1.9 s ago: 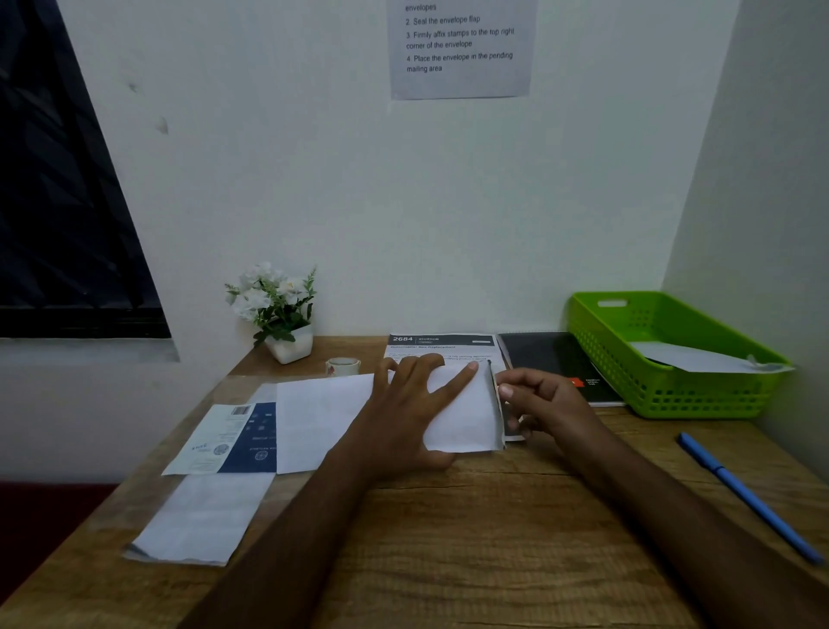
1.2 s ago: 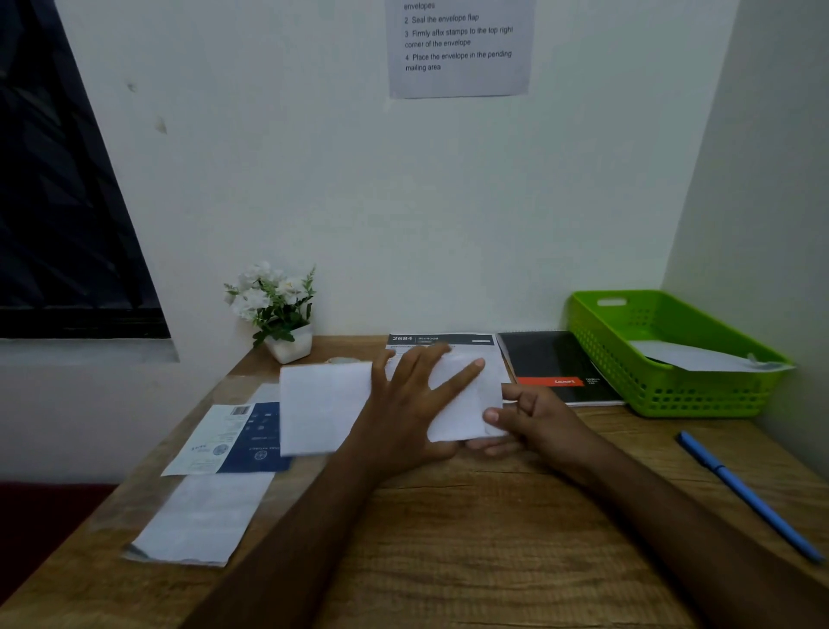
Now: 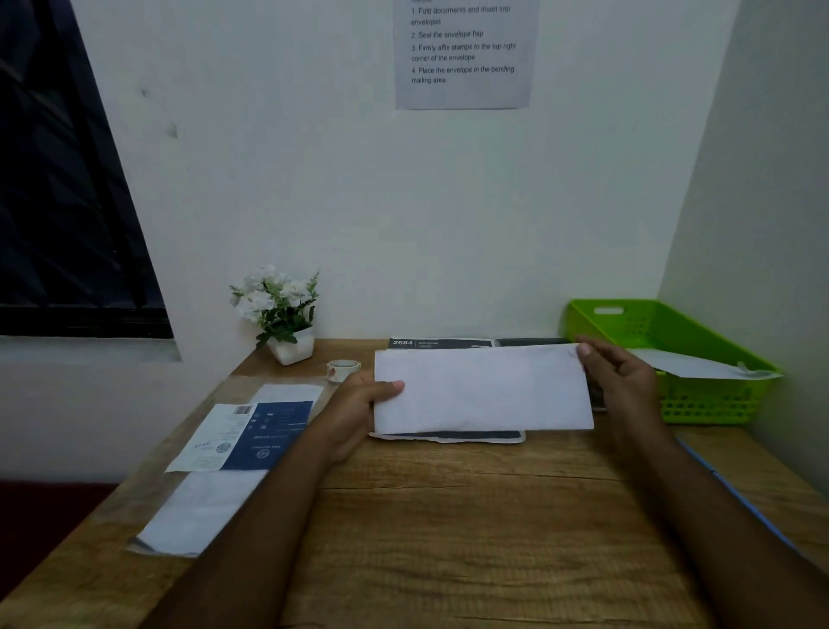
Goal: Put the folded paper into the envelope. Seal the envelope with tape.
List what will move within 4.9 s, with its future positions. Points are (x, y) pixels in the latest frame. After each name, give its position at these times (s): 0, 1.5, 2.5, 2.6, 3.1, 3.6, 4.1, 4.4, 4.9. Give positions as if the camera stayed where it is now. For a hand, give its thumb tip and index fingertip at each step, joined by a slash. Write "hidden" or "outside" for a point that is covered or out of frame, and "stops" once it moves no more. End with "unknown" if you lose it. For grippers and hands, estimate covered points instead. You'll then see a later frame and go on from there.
white envelope: (483, 389) (474, 501) stops
small tape roll: (342, 371) (345, 375) (457, 405) (462, 410) (460, 410) (460, 409) (464, 406) (464, 420) (417, 402)
small green piece of tape: hidden hidden hidden hidden hidden hidden (484, 400) (490, 413) (518, 394)
left hand: (402, 385)/(409, 369) (355, 383)/(356, 367) (457, 430)/(451, 417) (464, 434)/(459, 421) (463, 434)/(455, 400) (469, 426)/(447, 350) (466, 431)/(444, 345) (465, 441)/(450, 353) (423, 417)/(409, 350)
right hand: (581, 348)/(578, 337) (546, 434)/(583, 448) (471, 422)/(478, 399) (472, 423)/(483, 402) (476, 414)/(483, 410) (479, 409)/(485, 410) (493, 400)/(492, 408) (496, 411)/(497, 417) (524, 391)/(522, 398)

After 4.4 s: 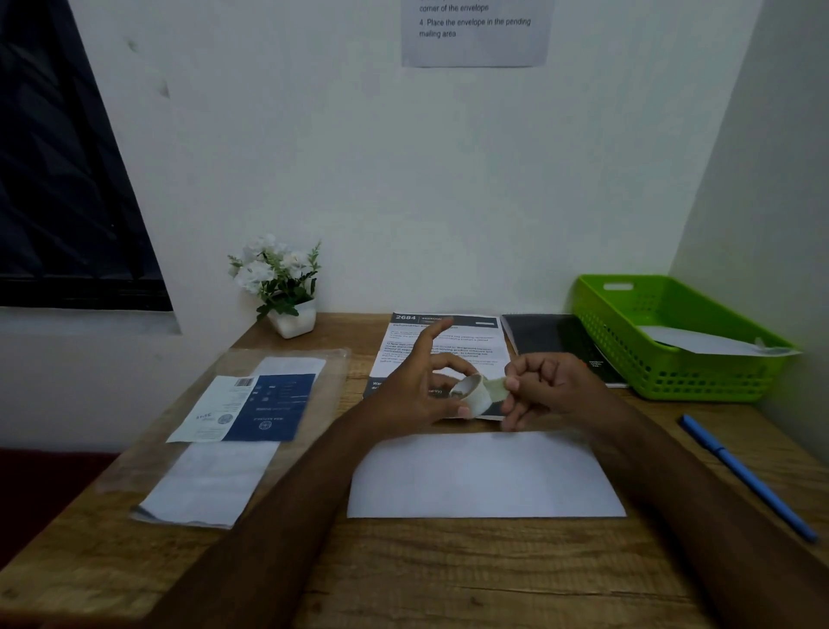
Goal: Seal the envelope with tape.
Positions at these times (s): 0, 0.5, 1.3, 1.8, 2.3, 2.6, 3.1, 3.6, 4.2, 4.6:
white envelope: (481, 473) (481, 473) (481, 473) (481, 473) (481, 473) (481, 473) (481, 473) (480, 476) (478, 467) (449, 443)
small tape roll: (471, 394) (423, 376) (351, 344) stops
small green piece of tape: (497, 388) (526, 369) (498, 381) (500, 385) (482, 384) (488, 380) (483, 405) (546, 359) (552, 353) (521, 377)
left hand: (471, 415)/(457, 326) (428, 391)/(414, 323) (336, 356)/(352, 324) (479, 385)/(468, 369) (476, 384)/(482, 375) (473, 380)/(485, 365) (478, 399)/(485, 355) (517, 432)/(516, 414) (574, 416)/(564, 414) (496, 369)/(500, 356)
right hand: (504, 385)/(504, 392) (532, 366)/(530, 373) (511, 392)/(506, 386) (504, 393)/(501, 384) (493, 388)/(496, 367) (501, 371)/(492, 358) (482, 406)/(485, 400) (549, 350)/(547, 352) (555, 349)/(553, 338) (526, 372)/(527, 363)

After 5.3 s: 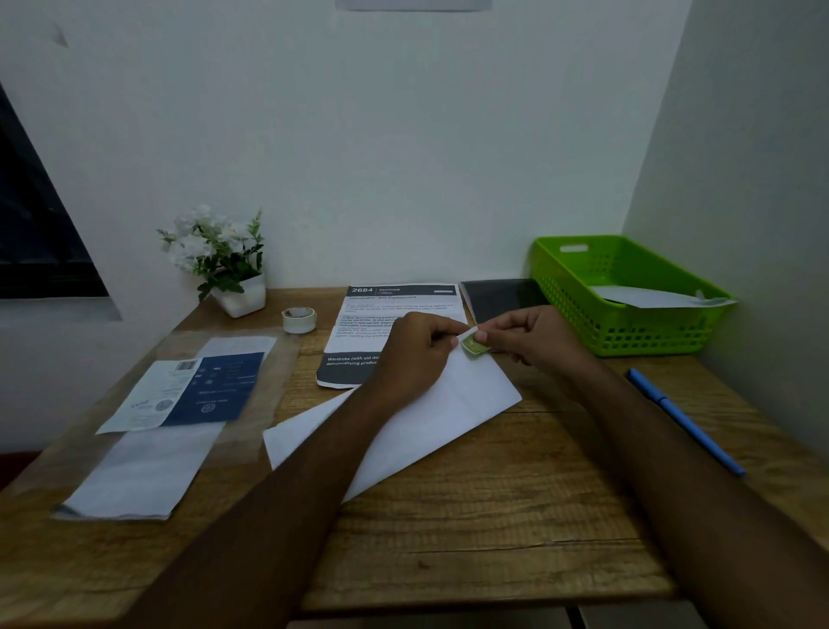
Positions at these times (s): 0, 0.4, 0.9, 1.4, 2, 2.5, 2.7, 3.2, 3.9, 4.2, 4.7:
white envelope: (400, 414) (399, 415) (400, 414) (401, 414) (396, 415) (388, 415) (388, 417) (389, 417) (391, 420) (403, 415) (439, 297)
small green piece of tape: (474, 345) (472, 344) (472, 345) (469, 343) (462, 347) (456, 344) (459, 351) (463, 347) (464, 353) (475, 350) (543, 283)
left hand: (452, 337)/(468, 325) (449, 335)/(463, 323) (448, 334)/(458, 322) (459, 326)/(463, 317) (453, 321)/(457, 321) (448, 320)/(455, 311) (449, 322)/(459, 300) (456, 326)/(462, 308) (452, 336)/(465, 308) (458, 335)/(473, 305) (499, 338)/(492, 327)
right hand: (478, 336)/(479, 332) (476, 336)/(479, 333) (476, 334)/(478, 330) (470, 329)/(472, 331) (463, 336)/(460, 342) (467, 345)/(456, 340) (458, 339)/(455, 349) (462, 369)/(459, 354) (470, 360)/(463, 352) (473, 342)/(474, 342) (541, 277)/(549, 284)

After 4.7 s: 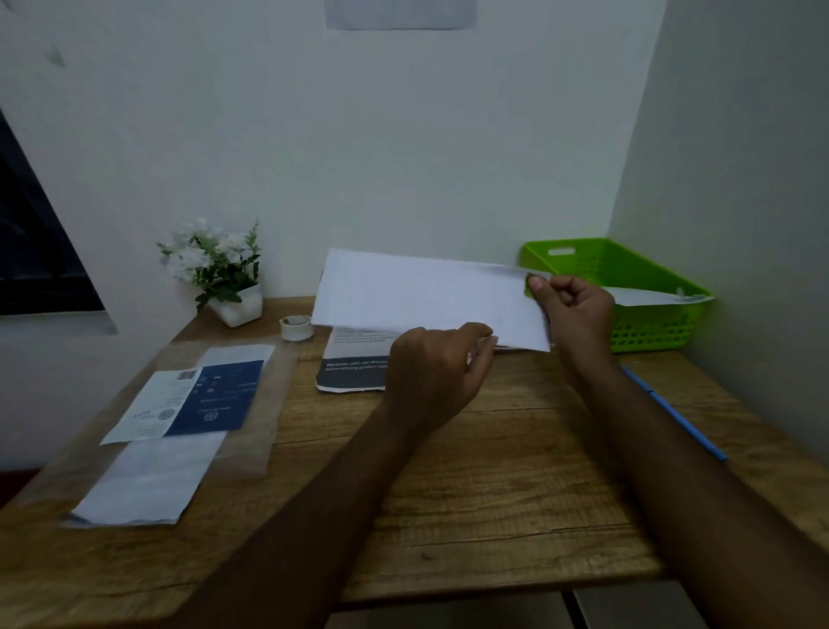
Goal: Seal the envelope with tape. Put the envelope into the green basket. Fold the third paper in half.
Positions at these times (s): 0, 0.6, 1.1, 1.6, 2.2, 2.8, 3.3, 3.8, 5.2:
white envelope: (434, 301) (554, 251) (638, 266) (628, 292) (637, 293) stops
small green piece of tape: (532, 285) (641, 314) (703, 295) hidden hidden hidden hidden hidden hidden
printed paper sheet: (363, 353) (363, 353) (363, 353) (363, 353) (394, 339) (396, 388) (405, 473) (414, 424) (412, 421)
left hand: (492, 338)/(485, 329) (587, 322)/(537, 261) (669, 315)/(621, 288) (629, 320)/(601, 294) (444, 364)/(437, 354) (364, 439)/(380, 422) (367, 538)/(381, 512) (356, 366)/(361, 362) (369, 366)/(352, 312)
right hand: (530, 280)/(538, 286) (640, 305)/(646, 298) (701, 289)/(704, 296) (692, 279)/(719, 303) (445, 364)/(443, 349) (452, 440)/(437, 419) (484, 534)/(460, 504) (469, 352)/(463, 352) (454, 350)/(451, 341)

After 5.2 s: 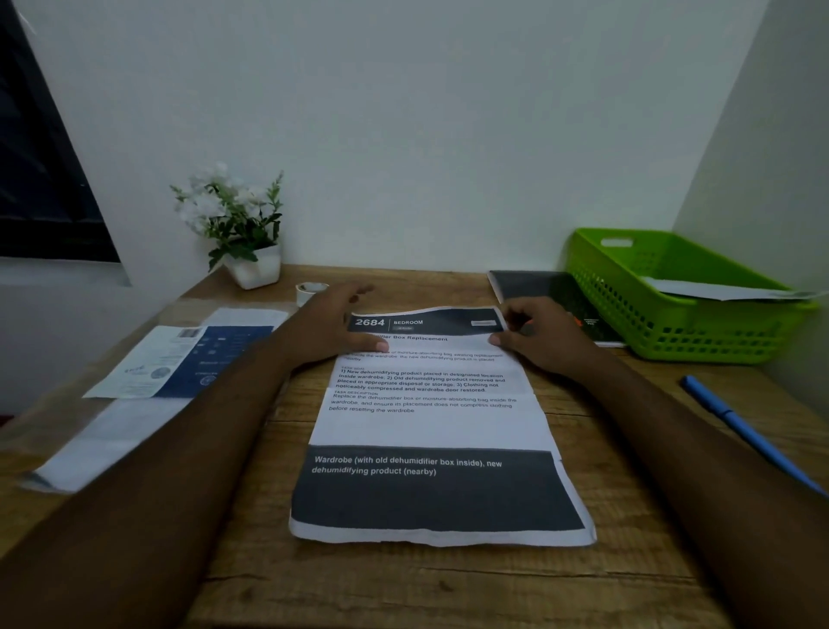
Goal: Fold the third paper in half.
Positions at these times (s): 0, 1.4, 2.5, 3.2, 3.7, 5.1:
printed paper sheet: (434, 412) (444, 441) (443, 446) (442, 380) stops
left hand: (390, 345)/(377, 283) (360, 355)/(366, 354) (414, 388)/(414, 346) (407, 343)/(399, 331) (391, 353)/(404, 341) (380, 380)/(390, 334)
right hand: (489, 338)/(486, 328) (514, 351)/(477, 359) (455, 393)/(447, 347) (465, 340)/(461, 326) (453, 364)/(454, 355) (489, 395)/(484, 356)

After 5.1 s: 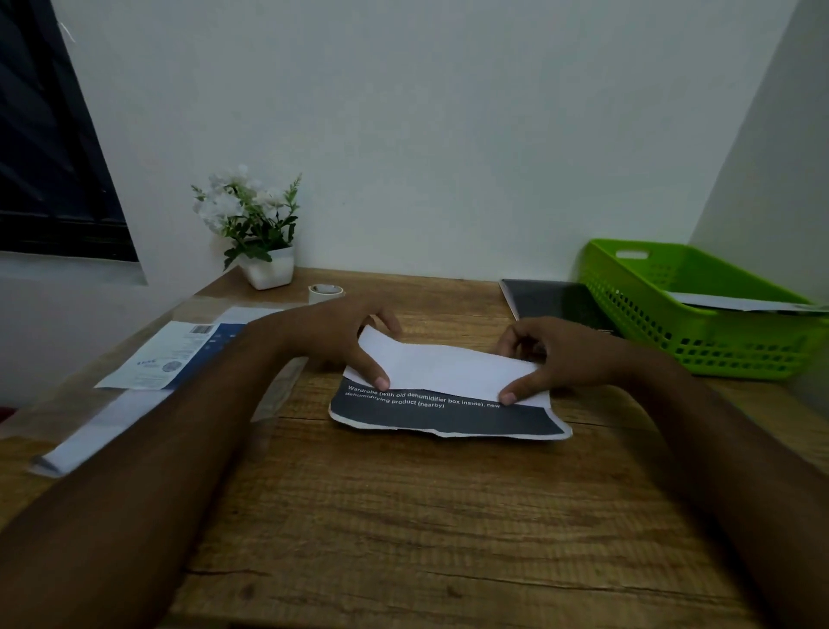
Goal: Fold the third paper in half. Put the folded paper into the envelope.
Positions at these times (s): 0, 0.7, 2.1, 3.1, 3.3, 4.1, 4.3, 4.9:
printed paper sheet: (448, 386) (450, 349) (444, 360) (452, 371) stops
white envelope: (140, 401) (140, 401) (140, 401) (140, 401) (140, 401) (117, 424) (234, 347) (417, 253)
left hand: (389, 381)/(400, 336) (380, 336)/(387, 325) (389, 369)/(390, 340) (298, 395)/(291, 327) (110, 386)/(108, 370) (64, 387)/(90, 419) (93, 399)/(110, 416) (358, 292)/(351, 293)
right hand: (500, 400)/(495, 360) (507, 353)/(506, 337) (498, 381)/(492, 355) (356, 442)/(333, 436) (226, 484)/(212, 457) (187, 415)/(160, 400) (352, 328)/(331, 310) (624, 216)/(548, 230)

